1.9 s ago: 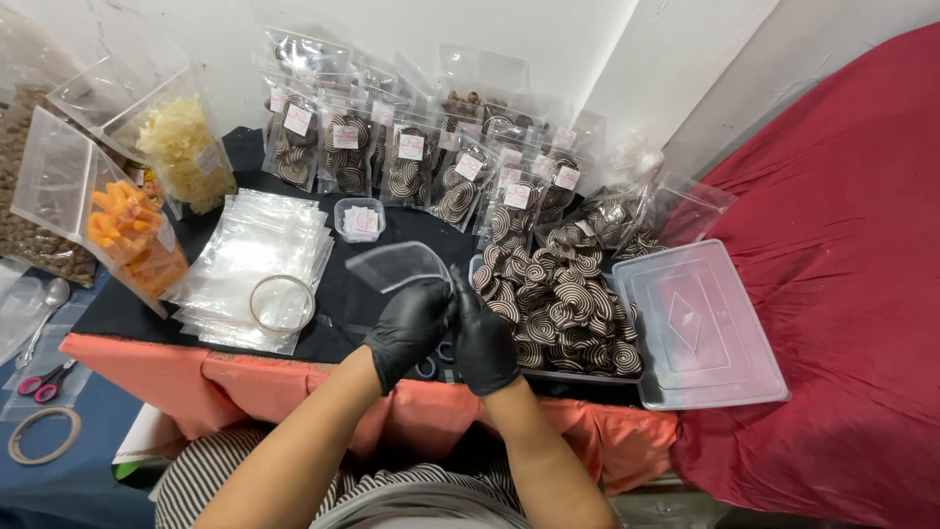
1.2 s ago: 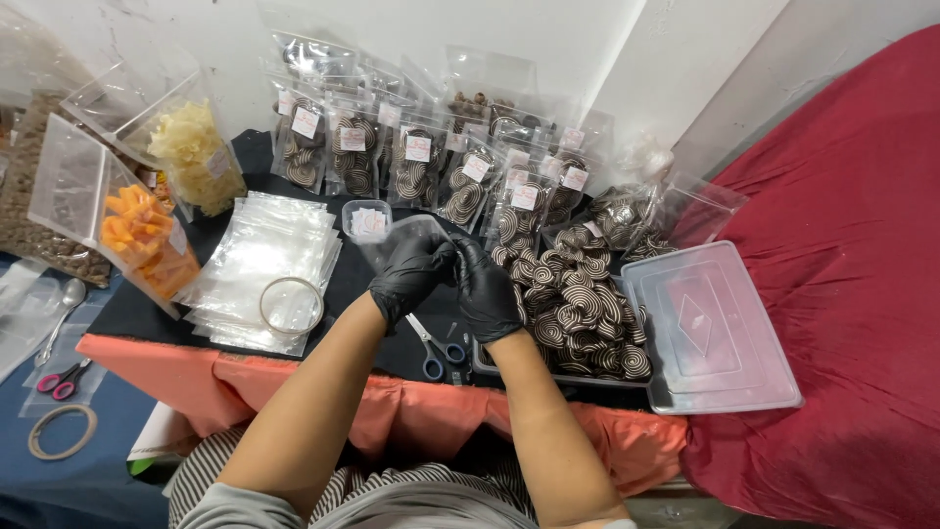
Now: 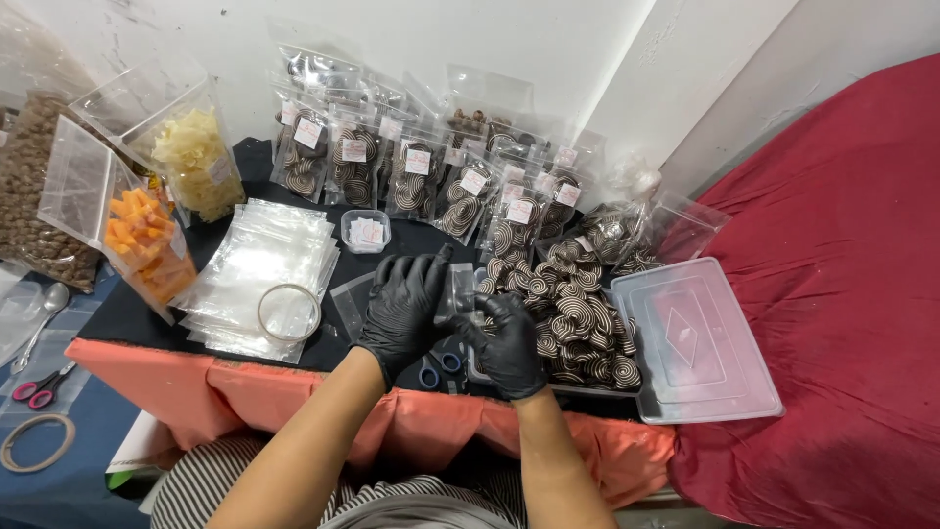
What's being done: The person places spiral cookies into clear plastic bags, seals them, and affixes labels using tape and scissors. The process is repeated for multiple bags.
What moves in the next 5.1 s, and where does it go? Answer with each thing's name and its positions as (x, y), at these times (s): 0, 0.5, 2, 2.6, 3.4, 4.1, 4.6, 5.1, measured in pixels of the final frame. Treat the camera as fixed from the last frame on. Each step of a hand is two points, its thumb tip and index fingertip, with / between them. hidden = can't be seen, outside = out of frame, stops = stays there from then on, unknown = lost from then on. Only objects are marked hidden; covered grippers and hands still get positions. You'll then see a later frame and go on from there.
clear plastic zip bag: (419, 297) (445, 303) (445, 297) (445, 296) (466, 303) (461, 304) (466, 309) (463, 312)
spiral cookie: hidden hidden hidden (545, 288) (496, 309) hidden hidden hidden
spiral cookie: hidden hidden hidden hidden hidden (580, 310) (517, 315) hidden
left hand: (447, 328)/(450, 250) (396, 327)/(389, 265) (458, 332)/(456, 258) (464, 331)/(459, 257) (483, 339)/(481, 264) (480, 335)/(468, 261) (486, 346)/(485, 270) (486, 345)/(478, 270)
right hand: (456, 312)/(461, 309) (477, 318)/(470, 314) (528, 302)/(532, 272) (531, 298)/(531, 290) (498, 302)/(498, 295) (579, 309)/(584, 303) (526, 305)/(526, 293) (558, 305)/(556, 296)

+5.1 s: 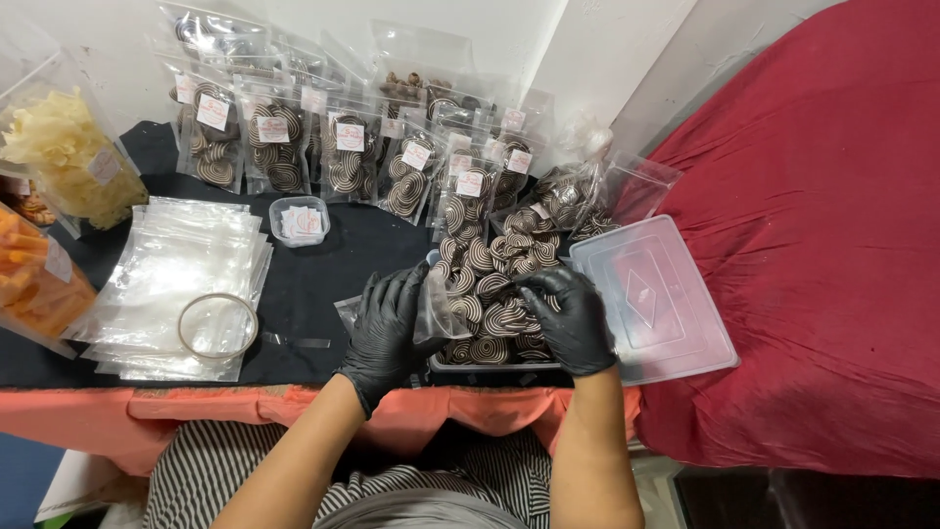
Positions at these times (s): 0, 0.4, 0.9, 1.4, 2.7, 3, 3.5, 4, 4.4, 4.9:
clear plastic zip bag: (414, 309) (417, 311) (421, 312) (425, 310) (427, 300) (439, 316) (445, 322) (412, 293) (411, 301) (410, 301)
spiral cookie: hidden (532, 310) (522, 309) (473, 305) hidden hidden hidden hidden hidden hidden
left hand: (443, 340)/(425, 261) (444, 339)/(425, 262) (450, 342)/(434, 264) (447, 346)/(437, 263) (384, 296)/(368, 282) (403, 301)/(387, 299) (398, 303)/(386, 297) (373, 294)/(361, 291) stops
right hand: (515, 291)/(513, 282) (534, 317)/(534, 299) (509, 295)/(512, 291) (471, 298)/(478, 297) (475, 308)/(466, 289) (480, 338)/(460, 324) (497, 340)/(484, 326) (535, 347)/(539, 323) (534, 337)/(532, 323) (509, 326)/(505, 319)

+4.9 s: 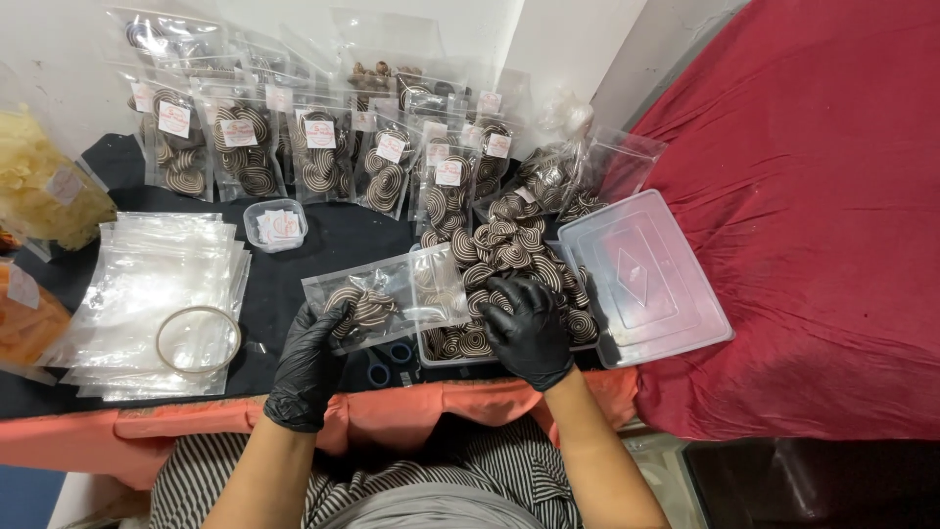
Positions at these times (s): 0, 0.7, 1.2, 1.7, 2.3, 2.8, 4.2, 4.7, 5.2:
clear plastic zip bag: (388, 298) (389, 304) (399, 314) (422, 348) (439, 338) (431, 333) (437, 357) (421, 346) (407, 355)
spiral cookie: (496, 301) (481, 276) (471, 306) (445, 340) (464, 341) (456, 325) (432, 353) (412, 342) (401, 352)
left hand: (345, 300)/(338, 295) (349, 303)/(342, 299) (358, 310)/(351, 304) (388, 343)/(382, 339) (390, 305)/(398, 310) (388, 324)/(395, 319) (430, 397)/(420, 386) (428, 375)/(425, 363) (420, 388)/(424, 365)
right hand: (490, 316)/(484, 310) (495, 284)/(505, 269) (486, 307)/(491, 292) (456, 325)/(465, 312) (484, 330)/(483, 313) (478, 325)/(480, 307) (460, 335)/(457, 332) (439, 362)/(434, 353) (434, 356)/(429, 345)

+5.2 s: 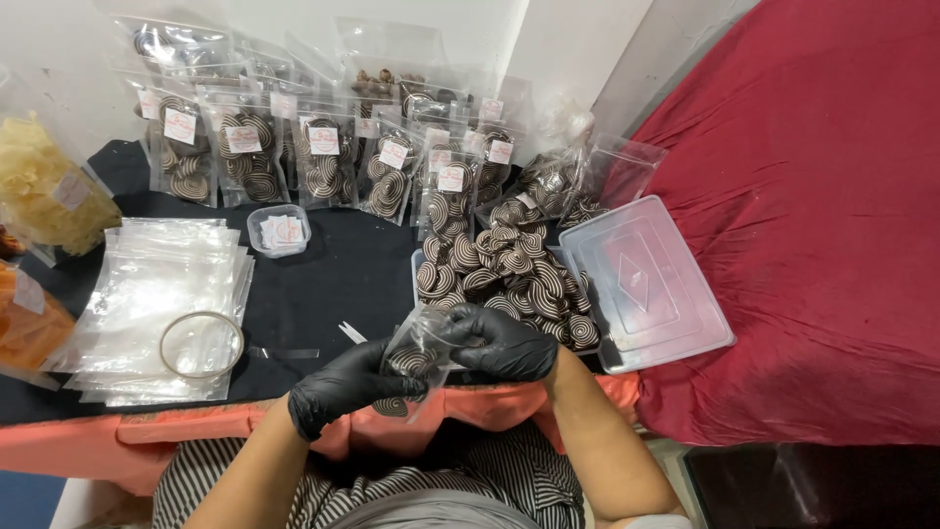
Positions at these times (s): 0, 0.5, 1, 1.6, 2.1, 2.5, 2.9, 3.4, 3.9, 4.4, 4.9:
clear plastic zip bag: (416, 361) (407, 343) (410, 346) (431, 363) (427, 357) (412, 325) (381, 324) (384, 326) (388, 326) (413, 339) (443, 361)
spiral cookie: (410, 359) (398, 340) (404, 342) hidden hidden hidden hidden hidden hidden hidden hidden
spiral cookie: hidden (565, 288) (561, 261) (471, 348) (453, 364) (438, 323) (407, 310) (410, 315) (413, 315) (440, 336) hidden
spiral cookie: hidden hidden hidden hidden hidden hidden hidden hidden (586, 321) (580, 297) (471, 336)
left hand: (428, 394)/(432, 372) (422, 368)/(422, 351) (424, 370)/(426, 347) (430, 387)/(436, 374) (426, 381)/(431, 365) (426, 354)/(423, 332) (405, 336)/(401, 313) (402, 340)/(398, 320) (410, 340)/(404, 321) (426, 362)/(424, 340) (446, 399)/(445, 378)
right hand: (442, 363)/(437, 352) (556, 284)/(568, 288) (562, 268)/(567, 260) (478, 326)/(472, 317) (460, 351)/(458, 346) (469, 289)/(464, 280) (549, 317)/(547, 286) (565, 306)/(574, 290) (585, 330)/(597, 312) (593, 307)/(602, 288) (484, 326)/(479, 313)

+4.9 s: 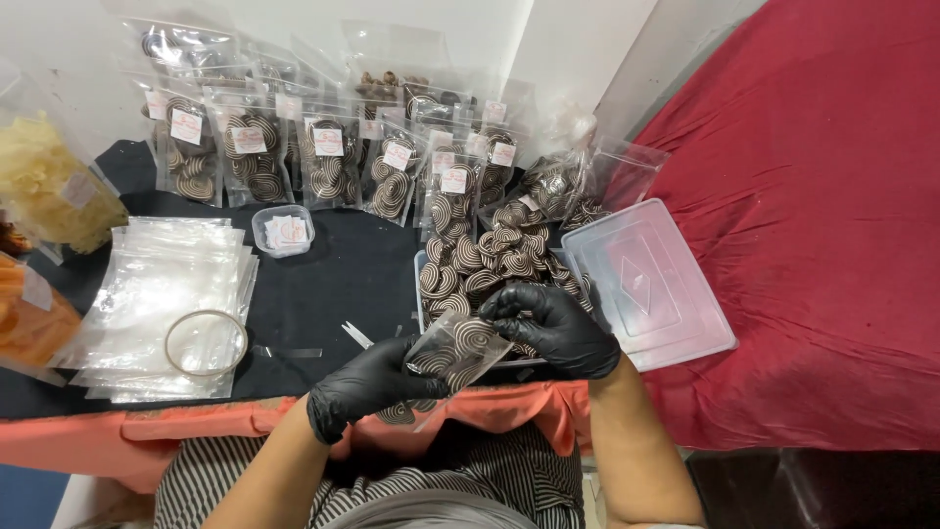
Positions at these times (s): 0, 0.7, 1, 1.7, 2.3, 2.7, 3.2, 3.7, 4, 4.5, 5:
clear plastic zip bag: (445, 361) (424, 386) (412, 391) (409, 390) (403, 423) (401, 418) (389, 425) (387, 417) (391, 396) (391, 374) (386, 376)
spiral cookie: (473, 336) (436, 346) (424, 346) (434, 348) (440, 373) (430, 372) (411, 382) hidden hidden hidden hidden
left hand: (447, 399)/(447, 378) (443, 397)/(445, 383) (439, 393)/(444, 374) (445, 380)/(443, 370) (424, 352)/(444, 370) (417, 341)/(438, 338) (412, 342)/(432, 333) (414, 344)/(428, 335) (408, 334)/(414, 328) (392, 323)/(390, 319) (398, 328)/(393, 322)
right hand: (486, 327)/(481, 314) (445, 327)/(444, 314) (446, 340)/(436, 330) (456, 374)/(458, 361) (459, 380)/(465, 376) (449, 368)/(451, 351) (428, 371)/(426, 358) (419, 369)/(415, 356) (422, 353)/(424, 334) (413, 333)/(419, 289) (404, 340)/(409, 326)

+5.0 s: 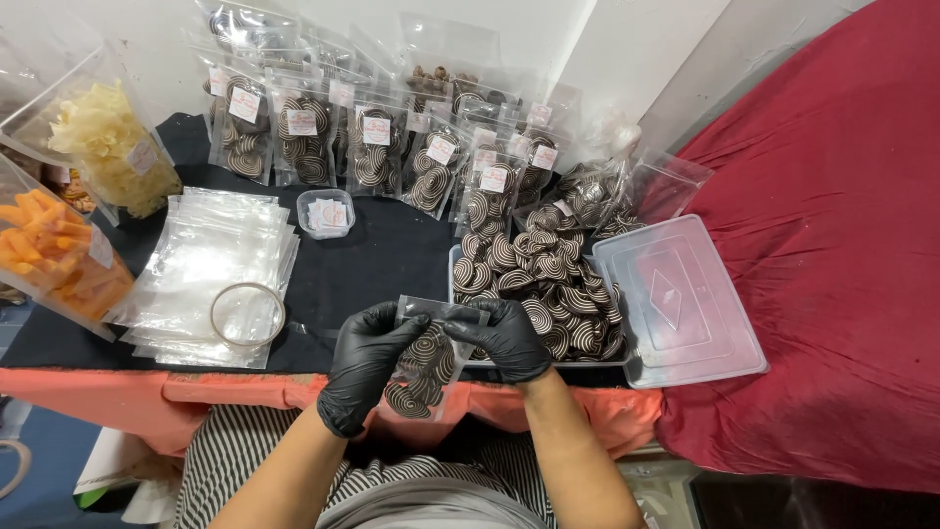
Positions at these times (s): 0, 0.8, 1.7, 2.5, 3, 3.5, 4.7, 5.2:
clear plastic zip bag: (427, 359) (410, 362) (359, 361) (372, 244) (355, 243) stops
small white paper label: hidden hidden hidden hidden hidden (334, 206) (286, 294) (330, 301)
left hand: (435, 314)/(430, 308) (422, 311)/(419, 307) (383, 278)/(379, 290) (374, 340)/(385, 311) (367, 337)/(372, 313) (345, 337)/(344, 314) (264, 297)/(245, 282) (226, 339)/(219, 317)
right hand: (439, 327)/(445, 314) (426, 320)/(432, 306) (428, 298)/(431, 301) (430, 207)/(439, 210) (341, 220)/(346, 192) (344, 201)/(343, 193) (290, 297)/(286, 275) (342, 294)/(337, 280)

